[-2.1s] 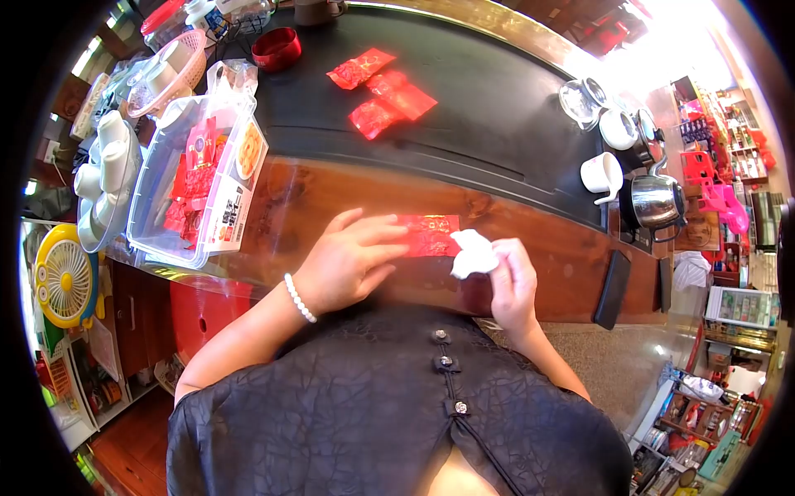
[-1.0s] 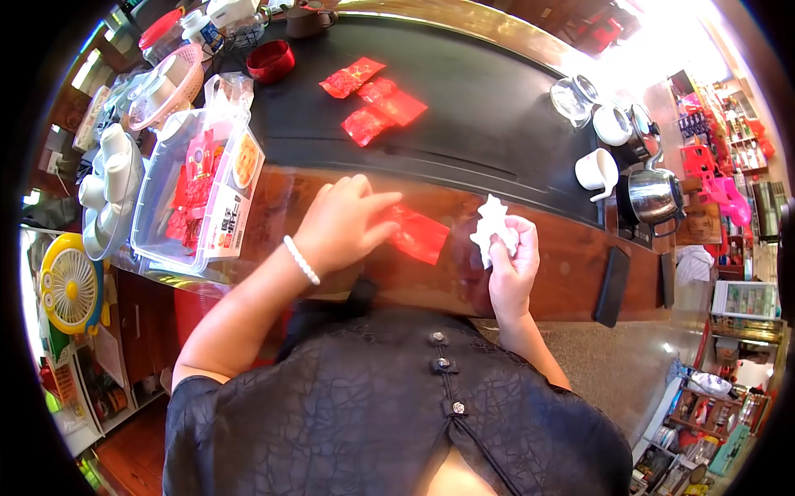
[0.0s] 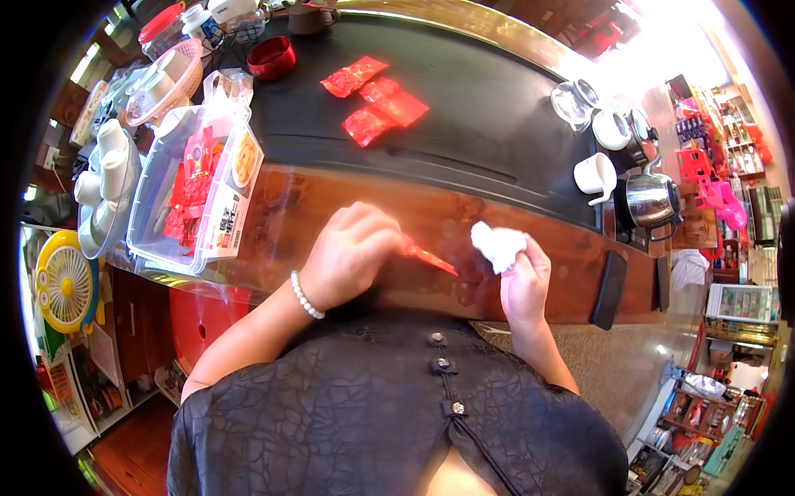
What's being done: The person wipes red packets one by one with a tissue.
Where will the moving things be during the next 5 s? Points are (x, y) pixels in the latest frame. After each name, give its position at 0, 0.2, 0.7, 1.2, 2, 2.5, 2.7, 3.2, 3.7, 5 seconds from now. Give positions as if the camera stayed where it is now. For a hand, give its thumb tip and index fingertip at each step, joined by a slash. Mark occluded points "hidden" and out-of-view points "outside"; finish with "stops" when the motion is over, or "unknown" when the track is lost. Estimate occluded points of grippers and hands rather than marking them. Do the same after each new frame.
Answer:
crumpled white tissue: (498, 246) (443, 229) (458, 289) (457, 284) (482, 272) (398, 226) (421, 235) (485, 254) (406, 226) (498, 250)
red foil packet: (368, 124) (368, 124) (368, 124) (368, 124) (419, 204) (403, 220) (397, 226) (429, 232) hidden (452, 245)
left hand: (392, 250)/(390, 248) (383, 268)/(384, 261) (390, 263)/(401, 248) (158, 203)/(137, 170) (387, 224)/(401, 158) (385, 235)/(387, 161) (394, 249)/(398, 173) (400, 238)/(405, 216) (400, 219)/(406, 199) (422, 273)/(438, 275)
right hand: (507, 249)/(493, 237) (460, 253)/(448, 226) (476, 293)/(451, 288) (476, 289)/(457, 287) (495, 273)/(482, 269) (396, 260)/(382, 226) (423, 267)/(417, 232) (497, 257)/(483, 250) (414, 253)/(402, 221) (511, 257)/(499, 245)

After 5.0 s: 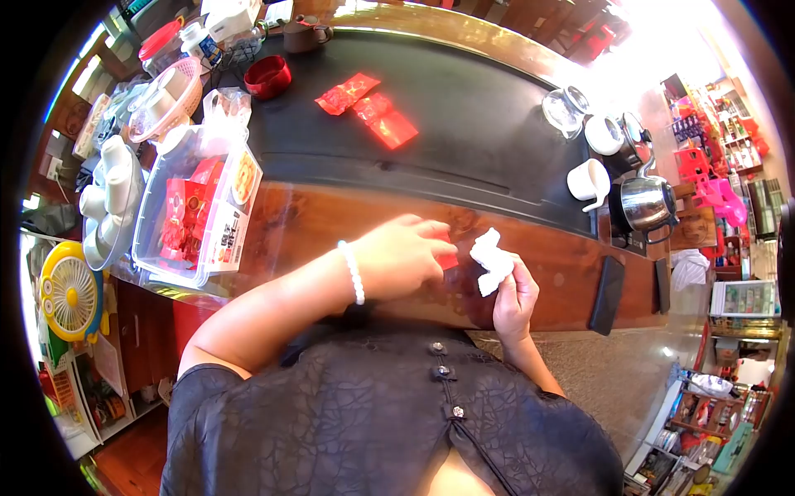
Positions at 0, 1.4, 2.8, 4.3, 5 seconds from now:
crumpled white tissue: (491, 260) (444, 268) (397, 227) (421, 253) (416, 232)
red foil packet: (445, 257) (422, 242) hidden (395, 239) (400, 236)
left hand: (416, 285)/(432, 286) (417, 262)/(415, 235) (379, 283)/(392, 266) (371, 278)/(367, 271) (390, 263)/(382, 235)
right hand: (503, 267)/(491, 255) (458, 291)/(442, 272) (407, 257)/(396, 228) (422, 289)/(416, 278) (426, 257)/(416, 232)

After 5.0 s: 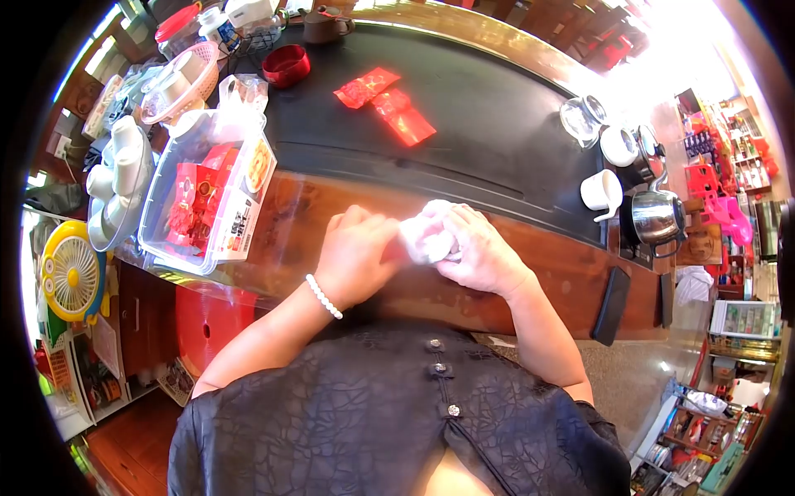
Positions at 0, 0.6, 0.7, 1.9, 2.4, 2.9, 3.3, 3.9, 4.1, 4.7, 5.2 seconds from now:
crumpled white tissue: (431, 232) (470, 233) (469, 234) (476, 229) (515, 221) (422, 233) (460, 266) (434, 230) (440, 257) (459, 273) (494, 268)
red foil packet: (414, 235) (420, 232) (378, 195) (163, 207) stops
red foil packet: (404, 117) (404, 117) (404, 117) (412, 127) (448, 200) (473, 235) (431, 239) (463, 237) (427, 234) (457, 240) (436, 261)
left hand: (403, 261)/(396, 233) (388, 242)/(379, 233) (348, 211)/(340, 209) (384, 122)/(407, 109) (415, 208)/(440, 161) (417, 246)/(429, 185) (411, 253)/(425, 184) (407, 251)/(428, 186) (410, 252)/(433, 201) (414, 240)/(426, 225) (401, 300)/(401, 275)
right hand: (439, 257)/(431, 231) (474, 242)/(477, 229) (476, 242)/(478, 230) (487, 236)/(486, 221) (511, 223)/(519, 200) (425, 266)/(418, 225) (473, 283)/(459, 256) (436, 267)/(412, 244) (459, 278)/(441, 265) (482, 277)/(465, 269) (511, 269)/(501, 266)

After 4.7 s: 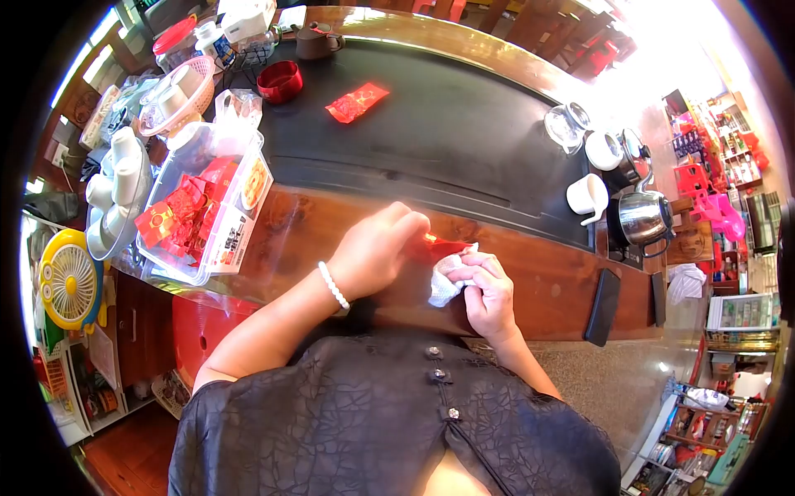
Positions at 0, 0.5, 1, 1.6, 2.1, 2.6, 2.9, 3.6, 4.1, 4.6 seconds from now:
crumpled white tissue: (448, 279) (482, 273) (415, 247) (439, 282) (421, 241) (445, 284) (471, 270) (471, 258) (445, 274) (416, 289)
red foil packet: (445, 247) (424, 267) (456, 259) (417, 270) (466, 263) (418, 268) (430, 269) (420, 256) (417, 245) (408, 250)
left hand: (404, 248)/(416, 233) (393, 306)/(393, 281) (396, 286)/(404, 229) (399, 291)/(408, 232) (401, 289)/(404, 220) (398, 287)/(414, 239) (397, 287)/(412, 267) (405, 288)/(424, 260) (411, 286)/(421, 268) (391, 272)/(418, 259)
right hand: (471, 282)/(454, 275) (500, 273)/(489, 271) (411, 288)/(397, 263) (459, 306)/(446, 288) (422, 282)/(407, 263) (456, 297)/(441, 296) (488, 278)/(474, 275) (482, 274)/(476, 265) (448, 301)/(439, 284) (436, 305)/(424, 300)

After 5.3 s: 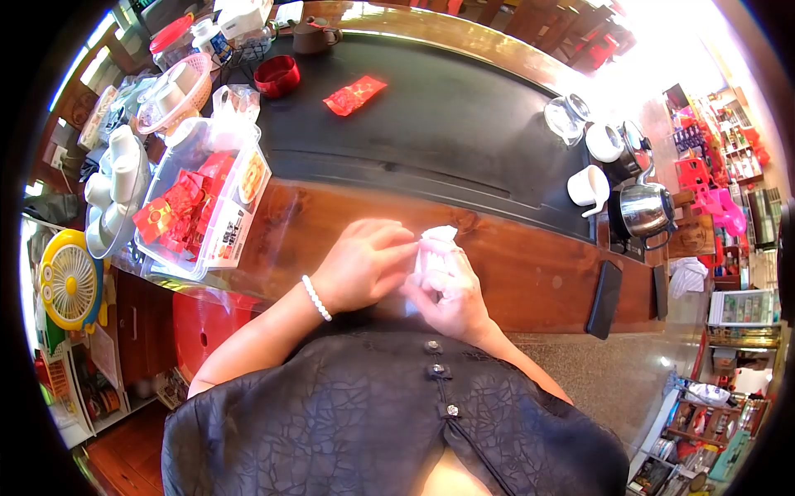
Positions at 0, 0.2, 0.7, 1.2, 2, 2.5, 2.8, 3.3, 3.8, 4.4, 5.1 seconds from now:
crumpled white tissue: (436, 254) (430, 253) (449, 264) (458, 266) (462, 282) (463, 279) (464, 279) (505, 254) (436, 246) (455, 239) (428, 235)
red foil packet: (412, 252) (413, 255) (417, 263) (424, 263) (191, 168) hidden hidden hidden hidden hidden hidden
red foil packet: (354, 94) (354, 94) (354, 94) (354, 94) (354, 94) (354, 94) (366, 91) (433, 253) (423, 249) (425, 251) (404, 252)
left hand: (399, 276)/(416, 246) (398, 281)/(414, 247) (400, 278)/(412, 250) (403, 277)/(411, 251) (195, 186)/(231, 151) (368, 142)/(336, 105) (365, 113)/(345, 88) (403, 273)/(416, 204) (405, 268)/(420, 208) stops
right hand: (404, 291)/(423, 283) (411, 286)/(422, 272) (436, 286)/(446, 247) (446, 286)/(449, 277) (457, 283)/(466, 284) (456, 282)/(463, 281) (456, 281)/(464, 279) (521, 238)/(511, 239) (435, 267)/(431, 247) (466, 256)/(450, 240) (420, 261)/(412, 244)

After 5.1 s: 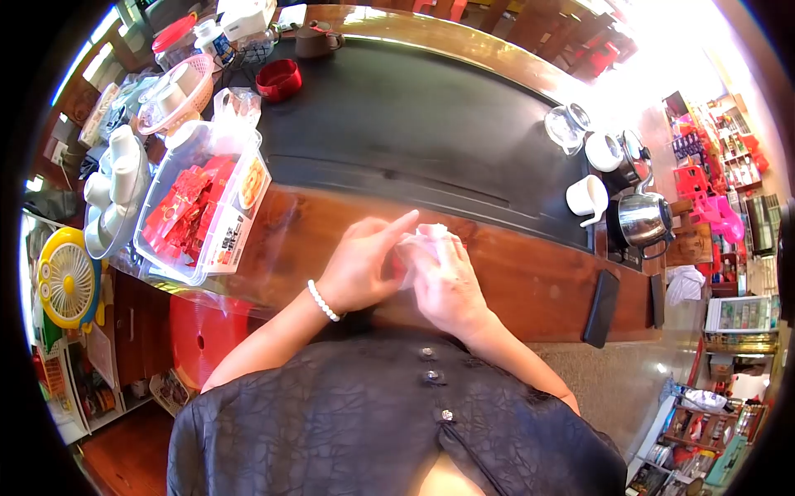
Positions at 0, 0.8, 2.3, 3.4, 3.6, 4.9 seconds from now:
crumpled white tissue: (427, 244) (448, 260) (497, 230) (412, 228) (422, 233) (454, 274)
red foil packet: (402, 262) (421, 261) (440, 257) (415, 260) (428, 261) (432, 260)
left hand: (398, 274)/(414, 215) (403, 279)/(419, 218) (408, 264)/(418, 231) (409, 271)/(417, 249) (412, 270)/(417, 250) (412, 275)/(408, 261)
right hand: (419, 270)/(411, 253) (453, 274)/(442, 266) (486, 241)/(496, 219) (432, 240)/(424, 229) (436, 245)/(428, 234) (454, 298)/(449, 288)

